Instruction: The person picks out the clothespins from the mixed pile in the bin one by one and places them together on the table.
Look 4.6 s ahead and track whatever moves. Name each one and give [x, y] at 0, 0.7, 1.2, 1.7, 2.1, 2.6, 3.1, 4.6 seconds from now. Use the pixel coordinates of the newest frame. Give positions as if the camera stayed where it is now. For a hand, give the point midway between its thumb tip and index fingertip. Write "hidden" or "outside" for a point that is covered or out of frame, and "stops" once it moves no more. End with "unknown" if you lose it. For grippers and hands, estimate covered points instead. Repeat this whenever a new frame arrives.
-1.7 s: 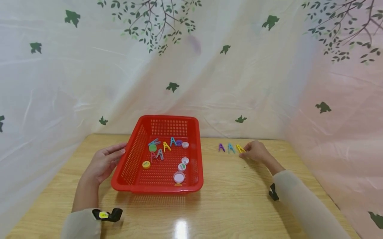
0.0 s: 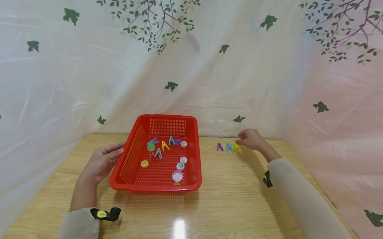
right hand: [238, 139] [213, 123] [197, 120] [179, 118] [165, 120] [161, 128] [163, 140] [164, 152]

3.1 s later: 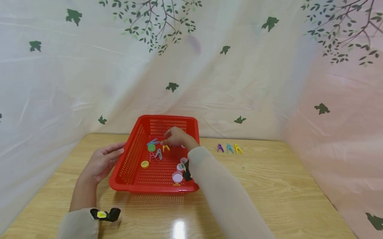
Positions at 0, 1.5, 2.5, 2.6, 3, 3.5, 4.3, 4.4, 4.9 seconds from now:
yellow clothespin: [166, 147] hidden [165, 152] [165, 152] [165, 152] [160, 147] [153, 133] [153, 131] [158, 126]
right hand: [163, 140] [164, 152] [168, 153] [168, 153] [169, 153] [163, 148] [157, 135] [157, 133] [161, 128]

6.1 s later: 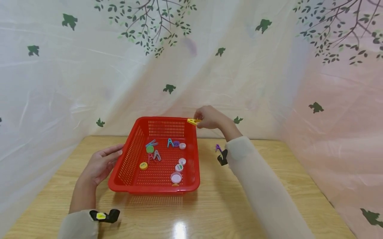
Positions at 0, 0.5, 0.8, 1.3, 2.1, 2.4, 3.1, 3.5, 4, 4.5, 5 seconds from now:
yellow clothespin: [193, 121] [206, 123] [212, 127] [221, 133] [232, 140] [237, 141] [243, 146] [242, 147] stops
right hand: [196, 124] [209, 125] [215, 128] [224, 133] [234, 141] [239, 142] [245, 147] [244, 150] [244, 151] [245, 151] [246, 145]

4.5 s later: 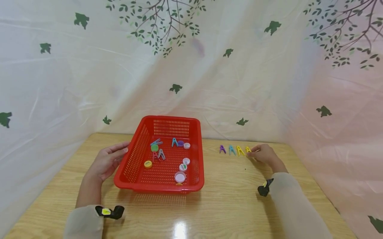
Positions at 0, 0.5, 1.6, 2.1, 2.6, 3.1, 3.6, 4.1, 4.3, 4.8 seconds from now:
right hand: [250, 153] [251, 146] [221, 125] [206, 122] [195, 123] [181, 124] [169, 128] [163, 134] [162, 136] [159, 144]

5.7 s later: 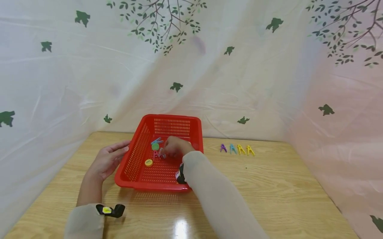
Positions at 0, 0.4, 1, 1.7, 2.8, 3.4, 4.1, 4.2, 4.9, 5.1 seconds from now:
pale gray-blue clothespin: [162, 154] [160, 153] [159, 154] [158, 154] [155, 147] [153, 134] [158, 125] [160, 123] [179, 121] [186, 121]
right hand: [162, 155] [161, 154] [160, 156] [162, 156] [158, 148] [157, 137] [161, 128] [163, 127] [183, 124] [189, 124]

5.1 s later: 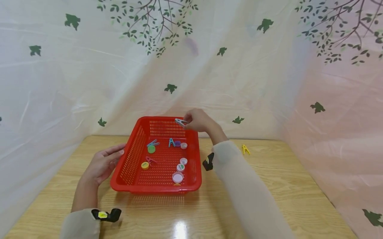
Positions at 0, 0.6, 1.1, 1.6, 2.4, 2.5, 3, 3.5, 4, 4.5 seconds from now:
pale gray-blue clothespin: [181, 122] [196, 127] [204, 132] [212, 139] [221, 146] [221, 146] [226, 147] [235, 150] [241, 152] [246, 155]
right hand: [184, 125] [198, 130] [206, 135] [214, 142] [222, 149] [223, 149] [228, 150] [236, 153] [243, 155] [247, 159]

